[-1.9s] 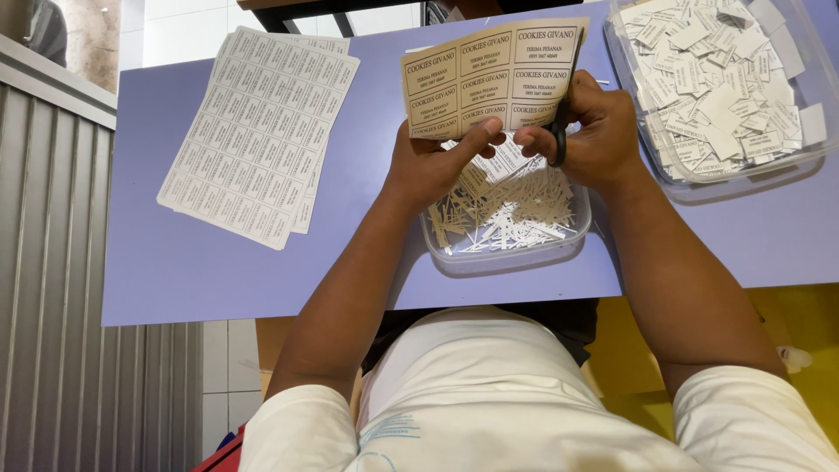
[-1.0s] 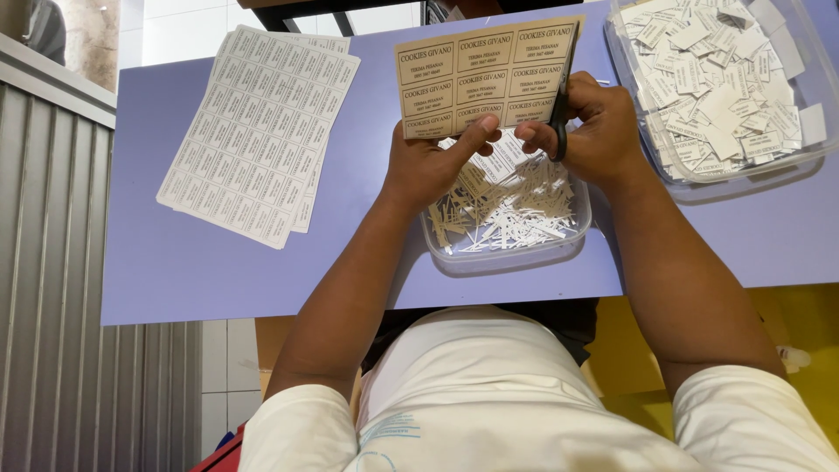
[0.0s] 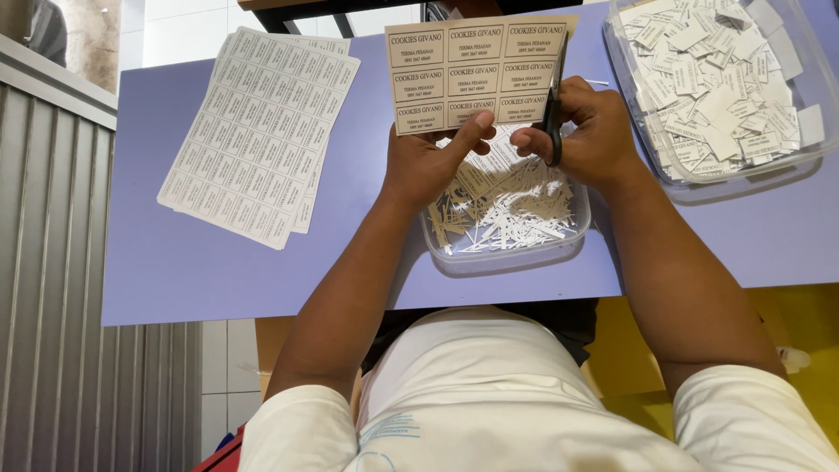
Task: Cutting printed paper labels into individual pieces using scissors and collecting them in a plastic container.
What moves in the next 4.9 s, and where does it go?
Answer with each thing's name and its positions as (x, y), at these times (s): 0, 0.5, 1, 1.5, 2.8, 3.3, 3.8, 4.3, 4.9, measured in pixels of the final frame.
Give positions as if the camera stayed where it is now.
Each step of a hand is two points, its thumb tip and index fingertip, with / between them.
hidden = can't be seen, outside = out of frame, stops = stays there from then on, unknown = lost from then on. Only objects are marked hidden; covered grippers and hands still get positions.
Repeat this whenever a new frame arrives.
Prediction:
small printed label sheet: (475, 76) (475, 76) (483, 81) (485, 81) (485, 82) (485, 86) (484, 89) (471, 71) (460, 94)
black scissors: (554, 105) (554, 106) (563, 105) (565, 102) (568, 100) (568, 99) (562, 100) (566, 77) (540, 95)
left hand: (489, 119)/(484, 112) (488, 119)/(483, 111) (494, 123)/(489, 117) (496, 125)/(492, 118) (497, 131)/(498, 123) (497, 133)/(498, 127) (494, 127)/(496, 121) (491, 117)/(489, 112) (479, 130)/(476, 124)
right hand: (513, 138)/(522, 115) (517, 144)/(525, 121) (524, 138)/(527, 103) (524, 135)/(526, 107) (519, 136)/(534, 120) (516, 135)/(536, 128) (507, 131)/(527, 128) (504, 114)/(525, 107) (487, 126)/(508, 125)

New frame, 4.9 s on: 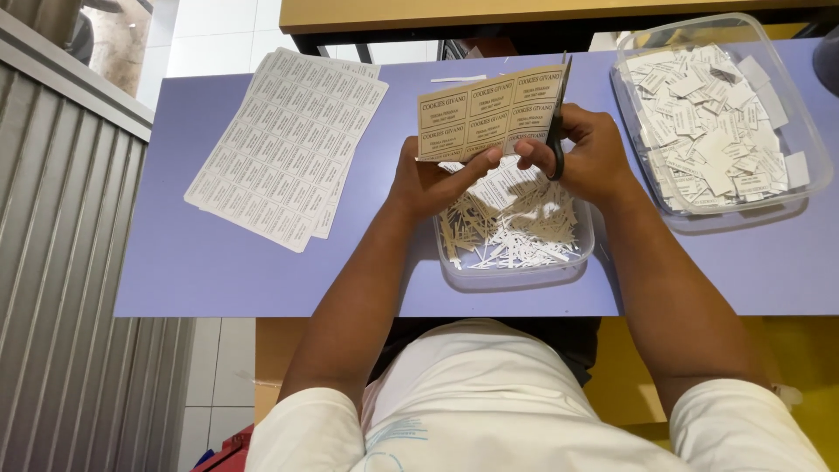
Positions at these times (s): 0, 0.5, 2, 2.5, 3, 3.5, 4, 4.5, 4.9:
small printed label sheet: (489, 115) (483, 113) (491, 114) (500, 110) (473, 91) (489, 101) stops
black scissors: (557, 123) (553, 124) (576, 121) (588, 120) (563, 131) (558, 140) stops
left hand: (505, 148)/(501, 143) (495, 153)/(494, 148) (483, 150)/(478, 135) (470, 133)/(470, 116) (453, 119)/(453, 112) (465, 128)/(465, 121) (471, 131)/(471, 125) stops
right hand: (508, 147)/(526, 148) (508, 151)/(526, 151) (537, 135)/(550, 133) (547, 130)/(560, 134) (526, 162)/(540, 144) (524, 174)/(531, 149) (526, 168)/(533, 134) stops

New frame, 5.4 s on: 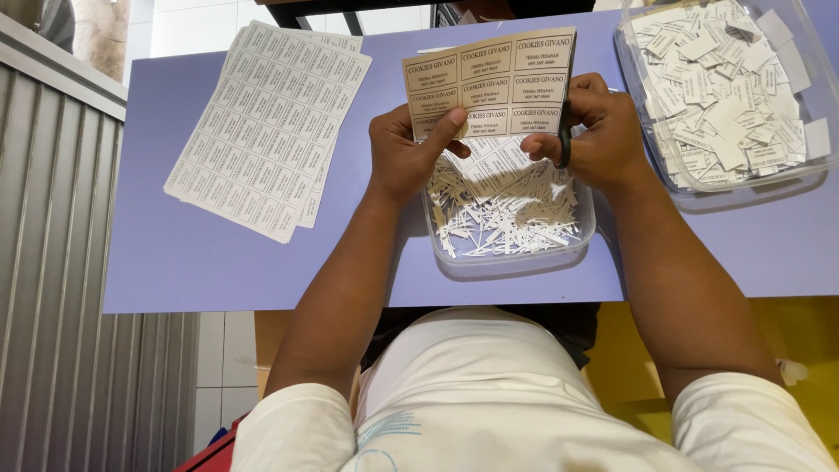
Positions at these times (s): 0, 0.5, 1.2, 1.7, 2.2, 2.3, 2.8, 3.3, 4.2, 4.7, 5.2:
small printed label sheet: (486, 85) (487, 87) (485, 87) (471, 76) (458, 66) (456, 64) (461, 67) (436, 51) (453, 59) (476, 75) (483, 80)
black scissors: (565, 121) (565, 121) (563, 119) (577, 95) (579, 94) (577, 95) (589, 94) (563, 92) (569, 108) (587, 99) (590, 99)
left hand: (462, 117)/(464, 111) (462, 120)/(464, 113) (461, 117)/(463, 112) (449, 109)/(451, 103) (439, 102)/(439, 95) (438, 100)/(439, 92) (442, 103)/(442, 96) (425, 89)/(423, 75) (436, 96)/(436, 88) (454, 113)/(454, 107) (451, 110)/(454, 104)
right hand: (522, 147)/(530, 108) (521, 144)/(533, 116) (517, 144)/(532, 130) (529, 122)/(543, 122) (536, 110)/(541, 119) (536, 110)/(540, 120) (540, 105)/(551, 88) (523, 109)/(535, 97) (528, 122)/(538, 101) (541, 106)/(550, 104) (547, 104)/(554, 107)

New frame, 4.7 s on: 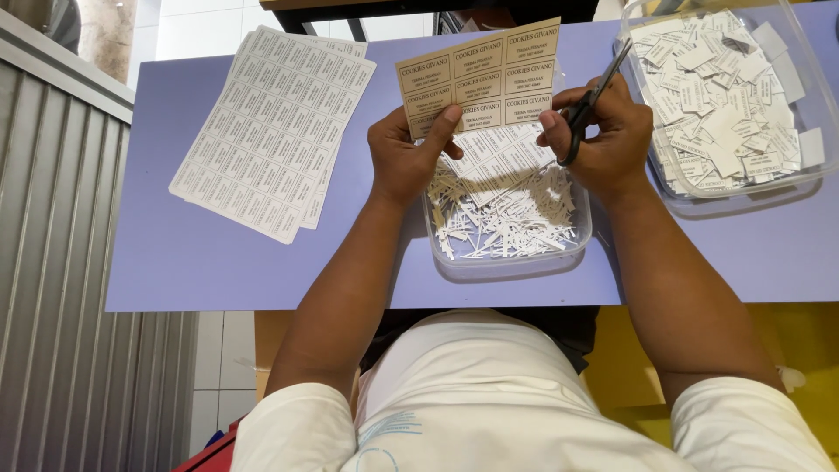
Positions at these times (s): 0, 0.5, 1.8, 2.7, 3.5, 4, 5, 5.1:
small printed label sheet: (478, 80) (486, 85) (484, 82) (503, 95) (509, 89) (521, 98) (488, 78) (484, 76)
black scissors: (586, 105) (590, 105) (593, 107) (628, 108) (601, 113) (603, 116) (588, 115) (584, 115)
left hand: (457, 117)/(457, 111) (454, 114)/(457, 108) (450, 112)/(453, 107) (458, 116)/(451, 98) (457, 118)/(453, 103) (480, 139)/(477, 124) (463, 119)/(464, 102) (460, 117)/(461, 101)
right hand: (542, 111)/(550, 109) (548, 110)/(555, 113) (552, 108)/(558, 110) (592, 95)/(590, 98) (553, 120)/(567, 117) (562, 114)/(570, 123) (547, 119)/(551, 116) (543, 120)/(549, 117)

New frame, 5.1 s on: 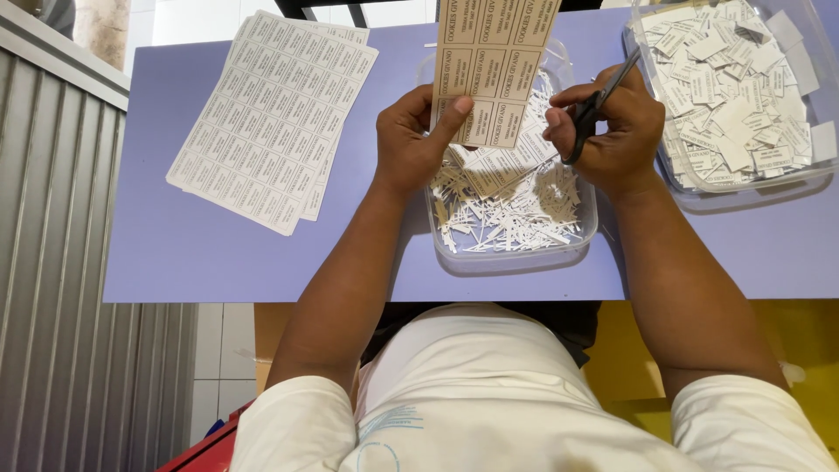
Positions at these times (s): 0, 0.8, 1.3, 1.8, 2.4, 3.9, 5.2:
small printed label sheet: (490, 63) (451, 49) (431, 40) outside (475, 5) (497, 15) (492, 19)
black scissors: (594, 105) (565, 112) (566, 110) (540, 132) (531, 138) (537, 131) (537, 132)
left hand: (465, 106)/(466, 89) (447, 92)/(440, 75) (445, 90)/(424, 55) (498, 27)/outside (493, 60)/(476, 37) (509, 80)/(488, 42) (505, 75)/(483, 46)
right hand: (551, 110)/(557, 107) (528, 129)/(536, 115) (528, 129)/(535, 114) (507, 166)/(509, 135) (506, 177)/(509, 145) (509, 170)/(509, 139) (509, 171)/(510, 139)

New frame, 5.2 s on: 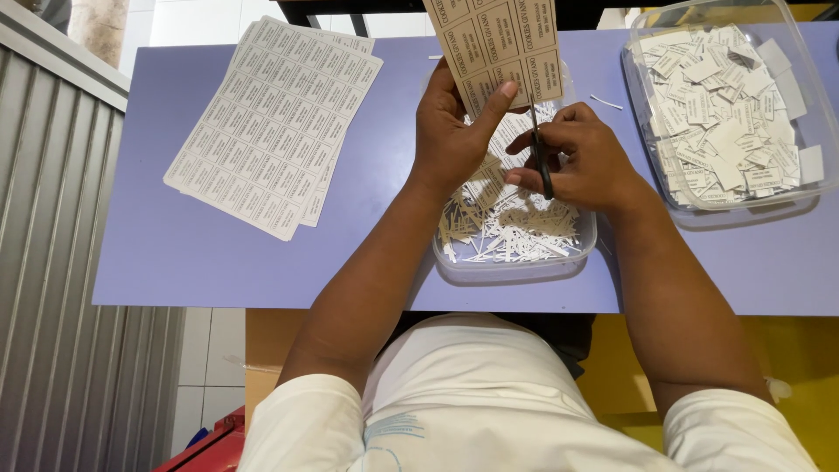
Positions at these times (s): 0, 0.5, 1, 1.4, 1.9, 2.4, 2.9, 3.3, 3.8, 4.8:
small printed label sheet: (499, 37) (503, 37) (501, 34) (500, 37) (498, 35) (501, 37) (502, 39) (502, 40) (502, 41) (509, 52)
left hand: (511, 91)/(490, 62) (512, 91)/(496, 63) (515, 95)/(495, 62) (516, 96)/(498, 62) (515, 95)/(495, 61) (515, 94)/(499, 65) (516, 95)/(499, 65) (513, 96)/(495, 67) (512, 96)/(493, 67) (517, 98)/(506, 73)
right hand: (510, 184)/(512, 153) (512, 181)/(514, 152) (512, 182)/(514, 153) (512, 182)/(514, 153) (511, 186)/(513, 154) (511, 186)/(513, 154) (512, 185)/(515, 156) (511, 184)/(516, 161) (510, 180)/(515, 154) (512, 180)/(531, 164)

